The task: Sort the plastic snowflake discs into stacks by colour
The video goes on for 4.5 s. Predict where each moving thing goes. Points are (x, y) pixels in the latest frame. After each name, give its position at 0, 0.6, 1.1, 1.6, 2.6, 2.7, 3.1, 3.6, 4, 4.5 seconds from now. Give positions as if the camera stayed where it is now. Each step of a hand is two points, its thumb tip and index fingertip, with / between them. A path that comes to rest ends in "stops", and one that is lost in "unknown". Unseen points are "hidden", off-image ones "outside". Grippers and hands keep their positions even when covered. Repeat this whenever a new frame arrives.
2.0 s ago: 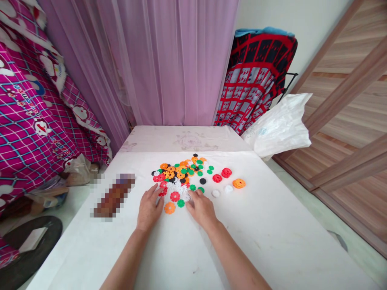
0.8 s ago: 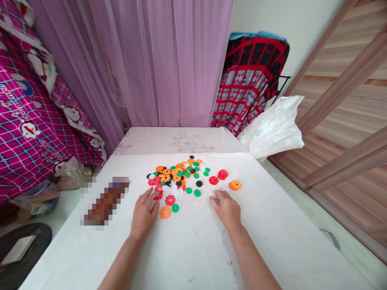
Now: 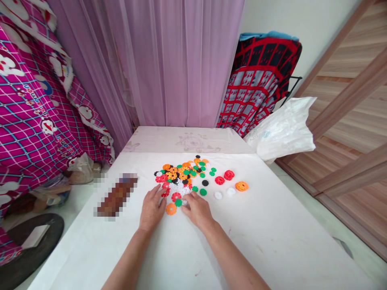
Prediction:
white snowflake disc: (184, 201) (206, 199) (219, 193) (223, 193) stops
green snowflake disc: (195, 189) (195, 189) (195, 189) (195, 189) (195, 189) (195, 189) (195, 189) (201, 186) (204, 190) (204, 191)
right hand: (184, 206)/(183, 201) (207, 203)/(207, 196) (219, 196)/(220, 189) (212, 208)/(208, 201) (212, 202)/(209, 196) (208, 199)/(207, 192) (197, 192)/(197, 186) (202, 189)/(202, 187) (206, 192)/(206, 190) (205, 194)/(203, 190)

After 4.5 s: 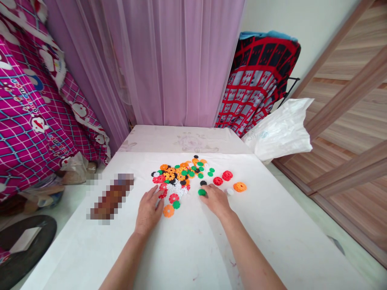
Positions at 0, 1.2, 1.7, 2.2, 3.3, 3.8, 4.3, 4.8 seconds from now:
green snowflake disc: (177, 205) (188, 199) (201, 191) stops
large orange snowflake disc: (168, 211) (168, 211) (168, 211) (167, 208) hidden (155, 209) (155, 210) (154, 212)
red snowflake disc: (174, 198) (174, 198) (174, 198) (173, 198) (174, 206) stops
left hand: (161, 199)/(163, 192) (161, 199)/(165, 192) (161, 199)/(164, 192) (171, 207)/(173, 194) (158, 206)/(164, 200) (158, 204)/(163, 197) (156, 203)/(161, 198) (154, 205)/(160, 199)
right hand: (203, 195)/(201, 191) (190, 203)/(191, 200) (204, 193)/(205, 192) (198, 207)/(194, 208) (204, 205)/(199, 205) (203, 206)/(199, 207) stops

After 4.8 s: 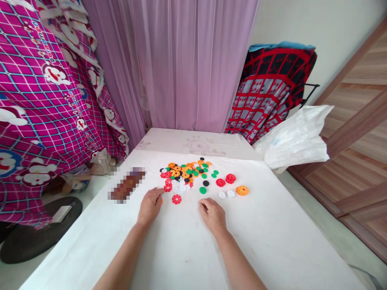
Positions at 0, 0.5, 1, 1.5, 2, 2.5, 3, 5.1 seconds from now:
large orange snowflake disc: (159, 201) (158, 203) (159, 202) (179, 203) (231, 190) (243, 189) stops
left hand: (159, 196)/(165, 192) (160, 203)/(157, 199) (161, 205)/(159, 199) (176, 202)/(178, 201) (167, 198)/(168, 199) stops
right hand: (203, 205)/(199, 206) (204, 206)/(200, 207) (204, 207)/(201, 208) (188, 206)/(186, 203) (235, 193)/(233, 194) (249, 189)/(248, 190) (248, 194)/(248, 189) (232, 179)/(235, 177)

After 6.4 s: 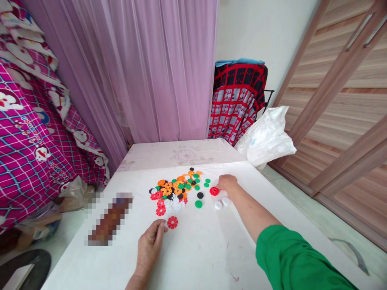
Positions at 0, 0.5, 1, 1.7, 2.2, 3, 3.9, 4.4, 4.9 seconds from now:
green snowflake disc: (193, 183) (193, 183) (191, 181) (198, 189) (200, 203) (200, 204) hidden hidden hidden
green snowflake disc: (208, 180) (208, 180) (208, 180) (208, 180) (208, 180) (207, 181) (200, 201) stops
left hand: (164, 224)/(165, 224) (162, 223)/(164, 223) (157, 211)/(158, 212) stops
right hand: (217, 189)/(220, 183) (216, 177)/(215, 178) (194, 183)/(190, 183) (199, 191)/(195, 187) (203, 205)/(198, 200) (207, 180)/(209, 179) (202, 204)/(202, 203) (208, 190)/(206, 188) (208, 187)/(207, 184)

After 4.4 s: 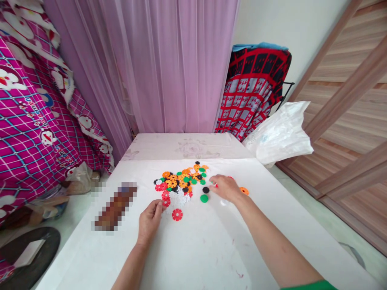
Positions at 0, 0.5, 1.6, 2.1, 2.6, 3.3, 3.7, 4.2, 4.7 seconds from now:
green snowflake disc: (212, 179) (212, 179) (205, 197) (204, 199) (204, 199) hidden hidden hidden hidden
green snowflake disc: (203, 182) (203, 182) (203, 182) (202, 181) (207, 190) (204, 198) stops
right hand: (214, 185)/(211, 183) (214, 182)/(212, 179) (208, 197)/(206, 194) (203, 182)/(203, 180) (209, 193)/(206, 191) (211, 185)/(209, 180) (197, 182)/(193, 181) (195, 185)/(192, 182) (198, 183)/(194, 179)

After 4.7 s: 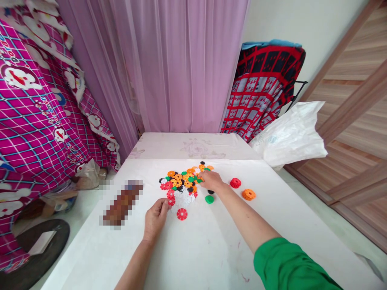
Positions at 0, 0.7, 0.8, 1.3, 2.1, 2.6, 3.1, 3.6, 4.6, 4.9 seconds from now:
green snowflake disc: (200, 180) (211, 191) (211, 195) (209, 198) (209, 198) (209, 198) (209, 198) hidden hidden hidden
green snowflake disc: (207, 170) (207, 170) (207, 170) (207, 170) (207, 170) (208, 169) (211, 177) (209, 196) stops
right hand: (203, 183)/(199, 179) (212, 194)/(208, 188) (214, 199)/(210, 194) (217, 202)/(213, 202) (219, 197)/(217, 202) (211, 172)/(205, 169) (213, 181)/(209, 176) (213, 199)/(207, 195) (208, 200)/(203, 199) (187, 212)/(181, 210)

